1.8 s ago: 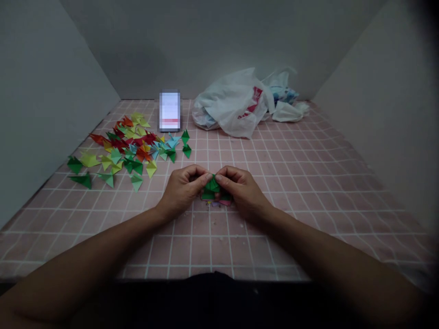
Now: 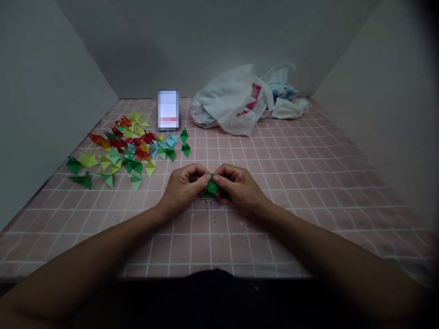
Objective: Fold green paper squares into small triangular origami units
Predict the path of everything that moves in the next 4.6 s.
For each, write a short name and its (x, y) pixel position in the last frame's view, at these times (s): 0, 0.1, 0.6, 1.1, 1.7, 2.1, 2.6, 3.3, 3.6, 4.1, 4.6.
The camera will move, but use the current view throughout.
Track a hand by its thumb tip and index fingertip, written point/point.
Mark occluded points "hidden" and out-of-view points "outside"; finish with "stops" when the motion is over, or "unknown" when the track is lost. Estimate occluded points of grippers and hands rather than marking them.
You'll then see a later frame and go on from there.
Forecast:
folded green origami paper: (213, 184) (213, 184) (211, 181) (213, 179) (213, 178) (213, 178) (213, 175) (213, 176) (212, 175) stops
right hand: (210, 177)/(217, 183) (210, 177)/(218, 183) (211, 179)/(215, 183) (210, 179)/(216, 187) (210, 180)/(214, 190) (211, 178)/(217, 189) (211, 177)/(217, 189) (211, 181)/(216, 184) (210, 182)/(212, 182) (212, 183)/(216, 170) (210, 182)/(211, 179)

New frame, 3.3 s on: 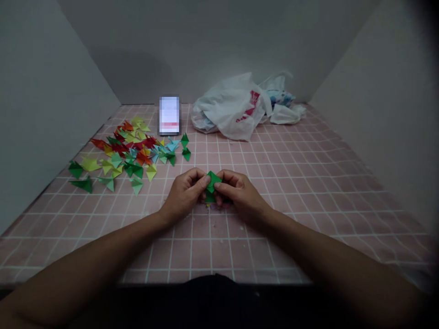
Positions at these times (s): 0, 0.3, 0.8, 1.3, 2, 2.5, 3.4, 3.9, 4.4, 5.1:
right hand: (211, 185)/(216, 189) (210, 187)/(212, 186) (212, 187)/(216, 175) (210, 187)/(211, 183) (211, 188)/(210, 182) (211, 189)/(210, 183) (214, 184)/(212, 190) (214, 182)/(211, 190) (215, 183)/(211, 190) (209, 184)/(216, 189)

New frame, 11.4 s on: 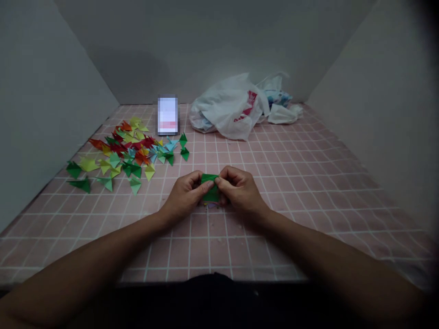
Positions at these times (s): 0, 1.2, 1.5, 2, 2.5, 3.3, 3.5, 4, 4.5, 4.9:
left hand: (215, 183)/(208, 188) (211, 182)/(202, 170) (212, 181)/(203, 175) (210, 178)/(203, 175) (208, 179)/(202, 180) (208, 180)/(201, 180) (209, 179)/(199, 170) (214, 177)/(203, 185) (208, 170)/(207, 186) (212, 174)/(203, 186)

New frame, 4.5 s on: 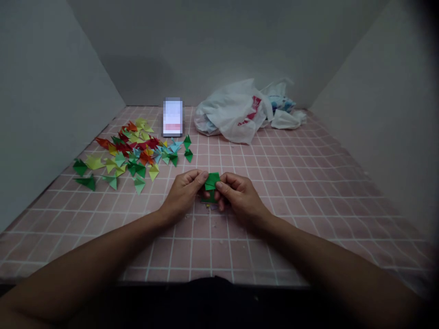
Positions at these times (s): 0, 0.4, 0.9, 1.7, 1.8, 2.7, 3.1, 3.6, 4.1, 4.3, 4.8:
left hand: (213, 172)/(210, 188) (216, 176)/(207, 188) (214, 180)/(208, 187) (214, 181)/(211, 190) (214, 181)/(211, 190) (219, 183)/(212, 188) (216, 182)/(210, 188) (215, 181)/(209, 187) (209, 174)/(206, 181) (212, 177)/(206, 183) (213, 180)/(210, 171)
right hand: (213, 182)/(219, 192) (212, 184)/(219, 193) (213, 181)/(217, 191) (215, 182)/(217, 183) (214, 182)/(217, 182) (214, 184)/(218, 187) (209, 186)/(216, 191) (209, 188)/(215, 195) (210, 184)/(214, 191) (213, 182)/(220, 189) (216, 178)/(224, 186)

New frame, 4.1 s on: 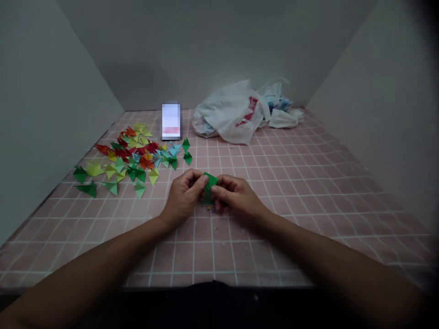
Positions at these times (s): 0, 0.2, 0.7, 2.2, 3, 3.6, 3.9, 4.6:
left hand: (209, 177)/(206, 184) (212, 179)/(206, 186) (213, 183)/(209, 173) (215, 186)/(212, 185) (213, 183)/(208, 190) (216, 181)/(208, 186) (219, 190)/(212, 187) (216, 188)/(207, 179)
right hand: (210, 187)/(214, 194) (213, 184)/(220, 191) (216, 181)/(224, 189) (215, 187)/(217, 182) (218, 184)/(220, 187) (217, 180)/(221, 186) (216, 180)/(220, 182) (219, 183)/(215, 185)

